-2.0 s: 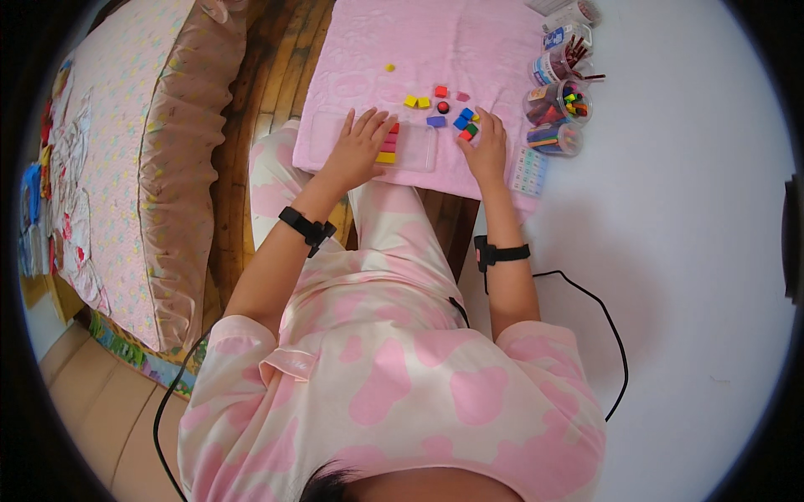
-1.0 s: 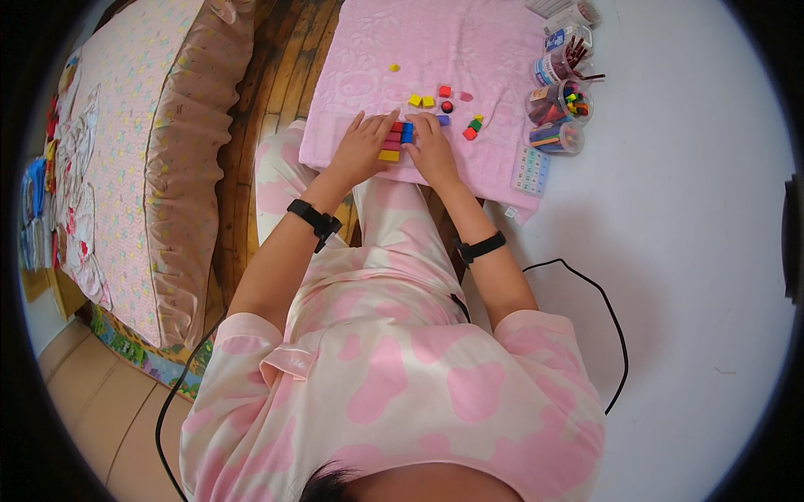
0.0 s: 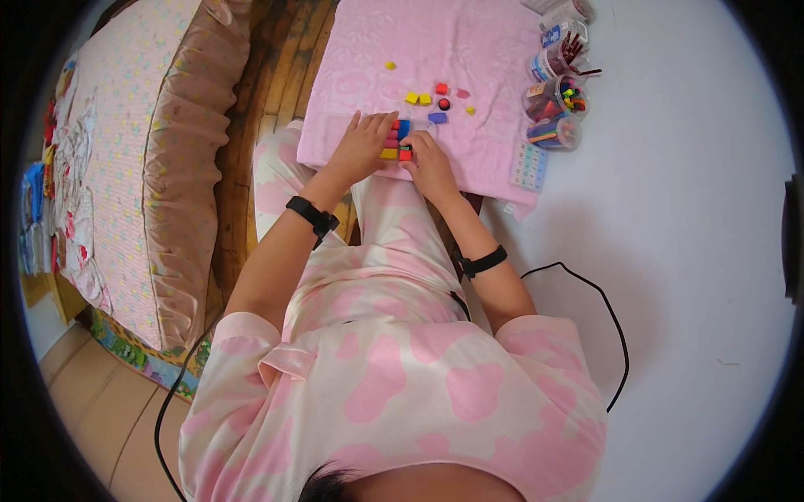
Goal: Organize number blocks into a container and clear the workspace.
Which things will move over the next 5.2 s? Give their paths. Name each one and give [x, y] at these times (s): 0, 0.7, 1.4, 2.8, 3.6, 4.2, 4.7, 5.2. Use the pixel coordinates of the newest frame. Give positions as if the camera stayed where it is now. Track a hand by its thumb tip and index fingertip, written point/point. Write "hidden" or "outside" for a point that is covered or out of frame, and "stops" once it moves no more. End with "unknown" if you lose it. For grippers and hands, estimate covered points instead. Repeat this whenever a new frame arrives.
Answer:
pair of red and green blocks: [406, 151] [388, 146] stops
pair of yellow blocks: [418, 98] [417, 99] [402, 130] stops
red block: [441, 88] [441, 88] [441, 88] [400, 139] stops
purple block: [437, 118] [437, 118] [437, 118] [437, 118] [435, 125] [436, 129] [427, 136] [410, 122]
small pink piece: [462, 93] [462, 93] [462, 93] [462, 93] [462, 93] [435, 92] stops
small yellow cone piece: [470, 109] [470, 109] [470, 109] [470, 109] [470, 109] [452, 100] [452, 107] [452, 107]
left hand: [386, 164]/[396, 113] [378, 163]/[397, 129] [369, 160]/[388, 124] stops
right hand: [403, 164]/[407, 144] [425, 105]/[426, 91] [402, 138]/[400, 116] [401, 147]/[406, 136] [433, 129]/[442, 117] [436, 104]/[441, 92] [425, 140]/[430, 130] [409, 135]/[414, 126]

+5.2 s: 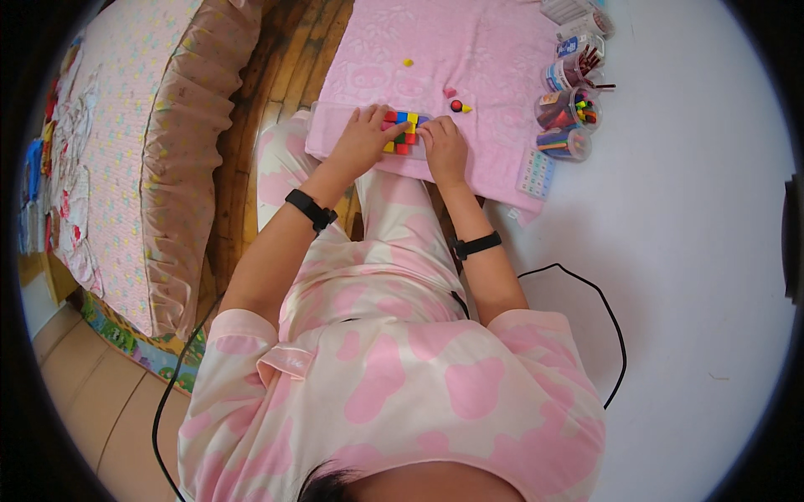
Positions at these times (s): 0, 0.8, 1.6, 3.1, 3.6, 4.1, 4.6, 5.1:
round black and red piece: [456, 105] [456, 113] [429, 140] stops
small pink piece: [450, 92] [454, 108] [422, 139] hidden hidden hidden hidden hidden
small round yellow piece: [408, 61] [408, 61] [408, 61] [408, 61] [406, 64] [430, 134] hidden hidden
left hand: [378, 156]/[406, 125] [376, 157]/[406, 125] [383, 154]/[408, 146] [417, 145]/[424, 133] [394, 142]/[402, 132] [401, 153]/[407, 146] [342, 118]/[310, 95] [397, 151]/[407, 127]
right hand: [421, 133]/[427, 124] [453, 116]/[454, 106] [426, 146]/[424, 129] [446, 142]/[447, 136] [408, 71]/[403, 63] [431, 138]/[434, 130] [441, 146]/[443, 132] [441, 146]/[442, 137]

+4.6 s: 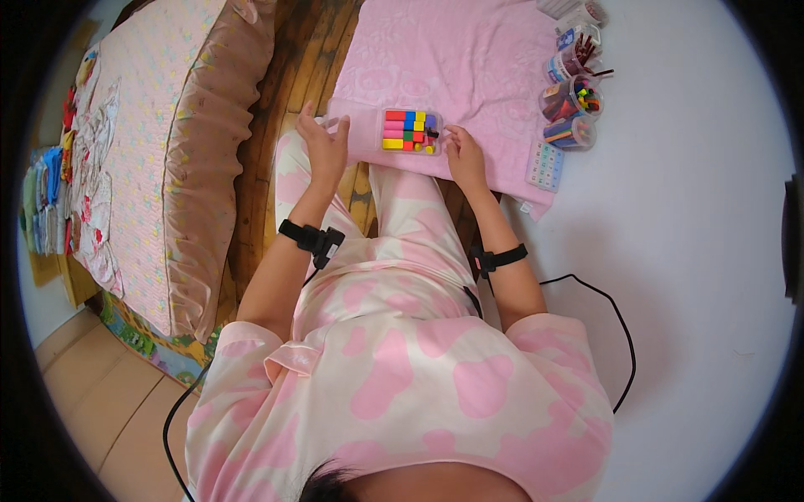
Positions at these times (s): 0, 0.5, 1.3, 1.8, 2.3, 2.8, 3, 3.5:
clear plastic box with hinged lid: [411, 132] [417, 128] [432, 166] [429, 183] [424, 174] [506, 155] [541, 177] [547, 166]
left hand: [348, 119]/[317, 99] [404, 150]/[411, 126] [421, 147]/[419, 144] [429, 187]/[408, 167] [429, 173]/[406, 156] [410, 145]/[408, 128] [413, 150]/[414, 135] [423, 162]/[423, 152]
right hand: [446, 143]/[447, 129] [446, 144]/[447, 135] [455, 148]/[449, 137] [438, 178]/[457, 154] [439, 162]/[446, 142] [519, 176]/[512, 178] [541, 191]/[537, 187] [530, 182]/[525, 181]

